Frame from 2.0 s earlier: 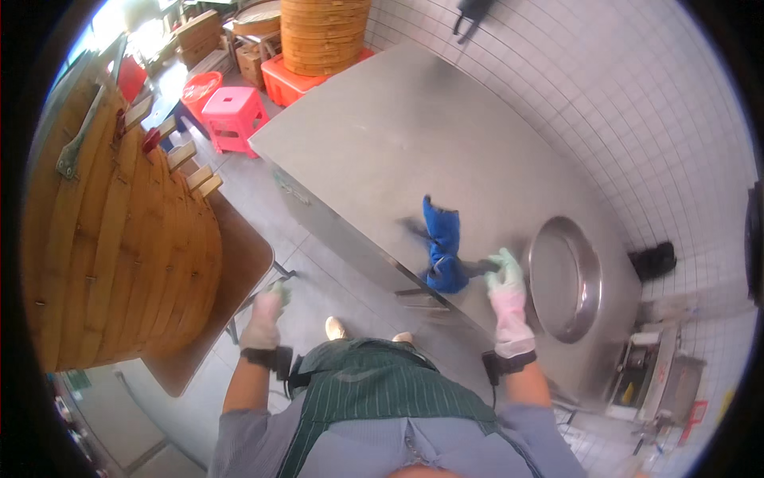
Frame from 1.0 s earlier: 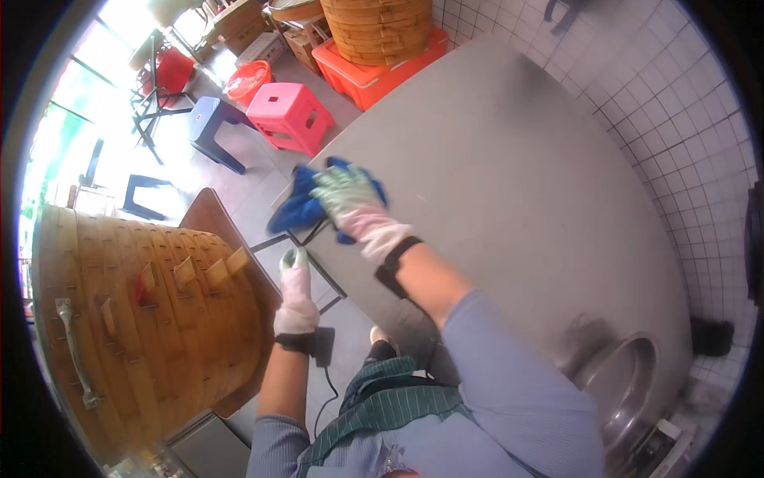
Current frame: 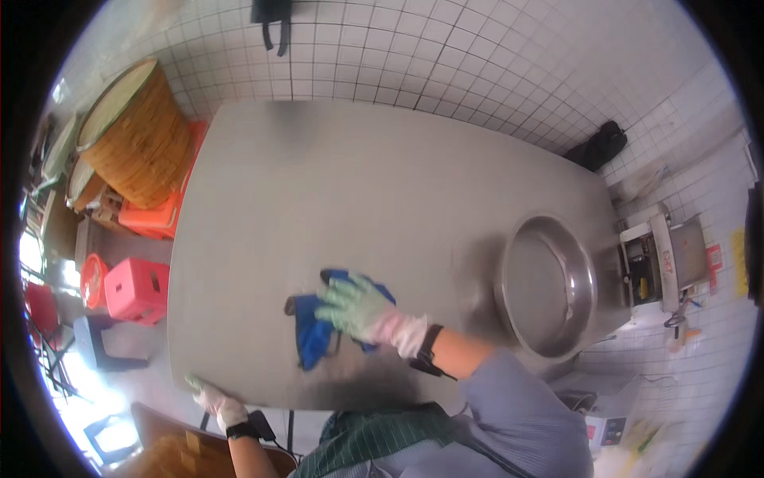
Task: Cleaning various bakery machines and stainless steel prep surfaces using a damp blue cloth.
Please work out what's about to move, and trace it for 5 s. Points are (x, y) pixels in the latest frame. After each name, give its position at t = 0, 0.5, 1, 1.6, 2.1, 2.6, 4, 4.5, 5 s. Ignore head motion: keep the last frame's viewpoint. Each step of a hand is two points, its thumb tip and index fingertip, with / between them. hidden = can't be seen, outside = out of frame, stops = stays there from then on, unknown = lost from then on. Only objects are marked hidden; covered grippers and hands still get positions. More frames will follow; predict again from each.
blue cleaning cloth: (335, 314) (420, 121) (549, 185) (484, 146) (330, 180) (505, 207) (279, 106) (409, 140) (216, 302)
right hand: (339, 320)/(322, 307) (420, 114)/(420, 110) (525, 182)/(538, 177) (481, 131)/(486, 124) (318, 192)/(314, 171) (499, 205)/(506, 201) (283, 99)/(282, 98) (394, 143)/(410, 132) (225, 316)/(206, 304)

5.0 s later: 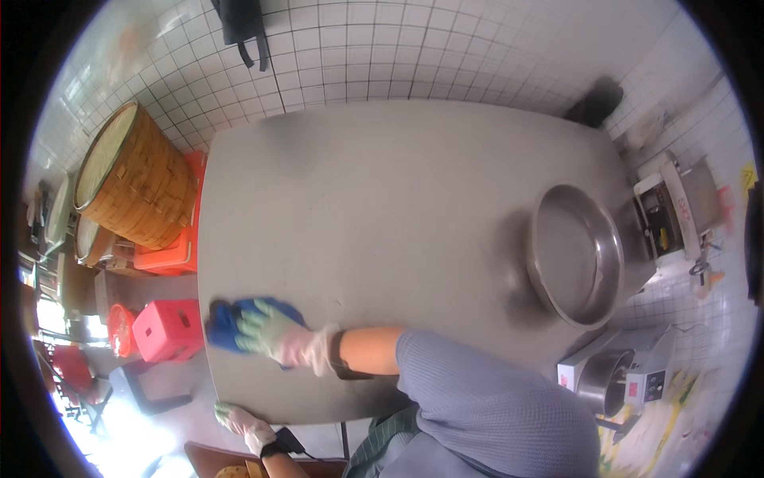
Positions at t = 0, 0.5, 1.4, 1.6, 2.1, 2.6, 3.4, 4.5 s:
blue cleaning cloth: (252, 325) (483, 242) (442, 367) (512, 345) (589, 329) (558, 331) (461, 337) (465, 342)
left hand: (218, 400)/(218, 401) (299, 410)/(291, 406) (367, 443)/(361, 437) (372, 449)/(367, 444) (434, 413)/(425, 410) (544, 361)/(548, 347) (535, 339)/(542, 332) (526, 349)/(530, 346)
right hand: (264, 337)/(243, 329) (479, 263)/(480, 243) (442, 387)/(438, 386) (517, 359)/(515, 359) (589, 333)/(595, 317) (564, 337)/(559, 335) (455, 337)/(459, 330) (466, 343)/(464, 338)

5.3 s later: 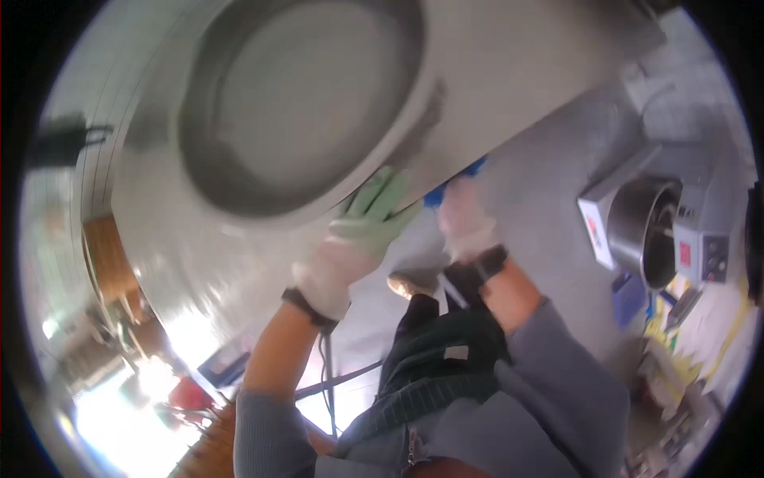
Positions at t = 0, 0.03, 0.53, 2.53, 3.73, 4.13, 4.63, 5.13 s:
blue cleaning cloth: (452, 182) (433, 194) (368, 292) (255, 309) (406, 282) (562, 229) (609, 144) (623, 68)
left hand: (385, 223)/(407, 203) (391, 223)/(412, 201) (345, 297)/(338, 278) (247, 311)/(246, 307) (431, 274)/(421, 260) (575, 230)/(580, 211) (620, 129)/(609, 109) (621, 52)/(624, 42)
right hand: (461, 166)/(455, 157) (442, 181)/(432, 172) (354, 285)/(353, 277) (274, 266)/(250, 259) (391, 305)/(366, 265) (579, 205)/(544, 181) (643, 141)/(625, 134) (618, 65)/(621, 71)

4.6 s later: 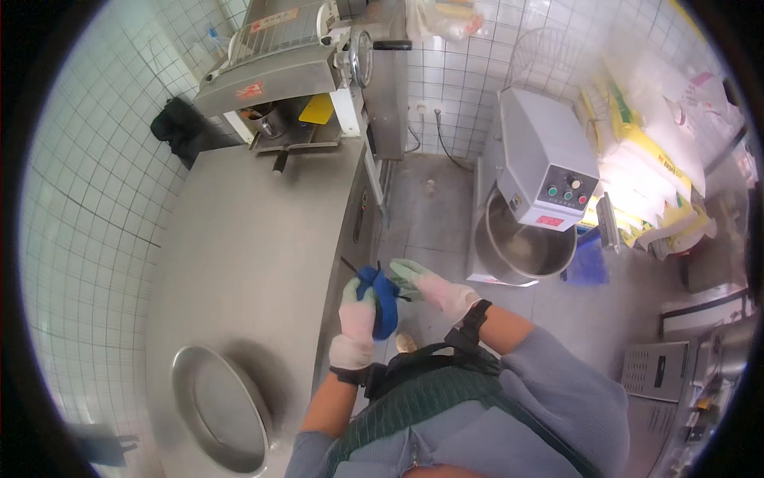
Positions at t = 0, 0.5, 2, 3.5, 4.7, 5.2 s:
blue cleaning cloth: (378, 300) (354, 221) (398, 6) (553, 148) (552, 117) (523, 112)
left hand: (372, 286)/(361, 277) (333, 228)/(331, 212) (318, 247)/(319, 229) (467, 186)/(481, 179) (539, 148)/(529, 155) (526, 154)/(520, 158)
right hand: (391, 271)/(387, 271) (346, 230)/(357, 221) (387, 17)/(396, 10) (543, 143)/(553, 133) (548, 110)/(548, 108) (513, 120)/(510, 113)

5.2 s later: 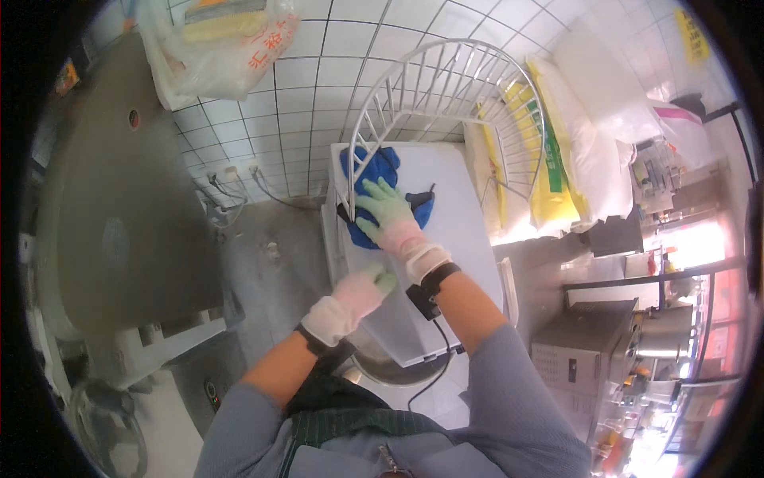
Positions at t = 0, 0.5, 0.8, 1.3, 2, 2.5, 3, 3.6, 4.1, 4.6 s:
blue cleaning cloth: (381, 196) (367, 296) (421, 366) (435, 352) (427, 361) (380, 353) (430, 352) (435, 344) (447, 346) (495, 283)
left hand: (390, 282)/(381, 277) (312, 336)/(314, 335) (319, 343)/(313, 333) (405, 312)/(411, 302) (395, 309)/(405, 298) (392, 310)/(402, 297) (387, 306)/(395, 293) (386, 297)/(394, 288) (385, 303)/(393, 294) (374, 326)/(381, 314)
right hand: (363, 217)/(357, 202) (366, 326)/(366, 319) (411, 376)/(405, 370) (442, 349)/(454, 333) (406, 371)/(418, 358) (371, 364)/(366, 357) (422, 345)/(443, 338) (433, 338)/(446, 330) (441, 353)/(452, 341) (487, 291)/(495, 274)

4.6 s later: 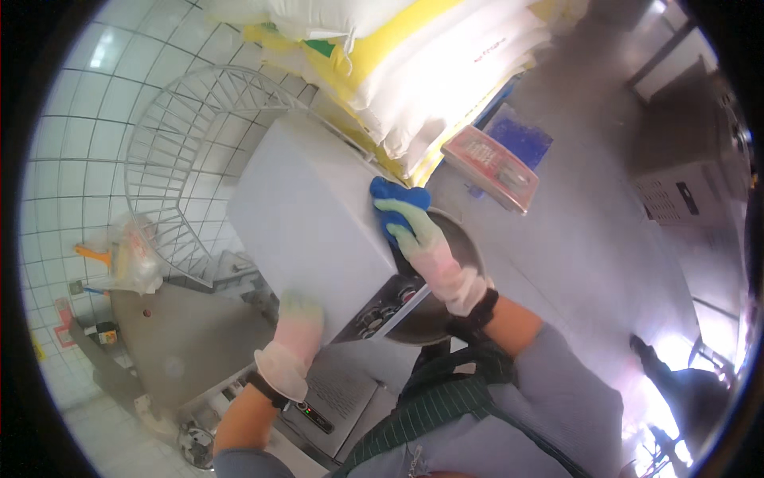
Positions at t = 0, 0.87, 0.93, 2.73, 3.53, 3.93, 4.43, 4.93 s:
blue cleaning cloth: (399, 209) (432, 233) (439, 249) (547, 337) (545, 331) (550, 345) (520, 295) (465, 239)
left hand: (311, 325)/(312, 313) (309, 320)/(309, 309) (307, 322)/(308, 311) (308, 309)/(309, 281) (323, 303)/(320, 282) (321, 315)/(314, 295) (306, 297)/(306, 281) (289, 333)/(287, 322)
right hand: (393, 227)/(384, 203) (433, 267)/(423, 247) (435, 278)/(426, 257) (540, 335)/(545, 328) (554, 332)/(563, 325) (555, 336)/(562, 333) (523, 301)/(530, 288) (468, 255)/(463, 247)

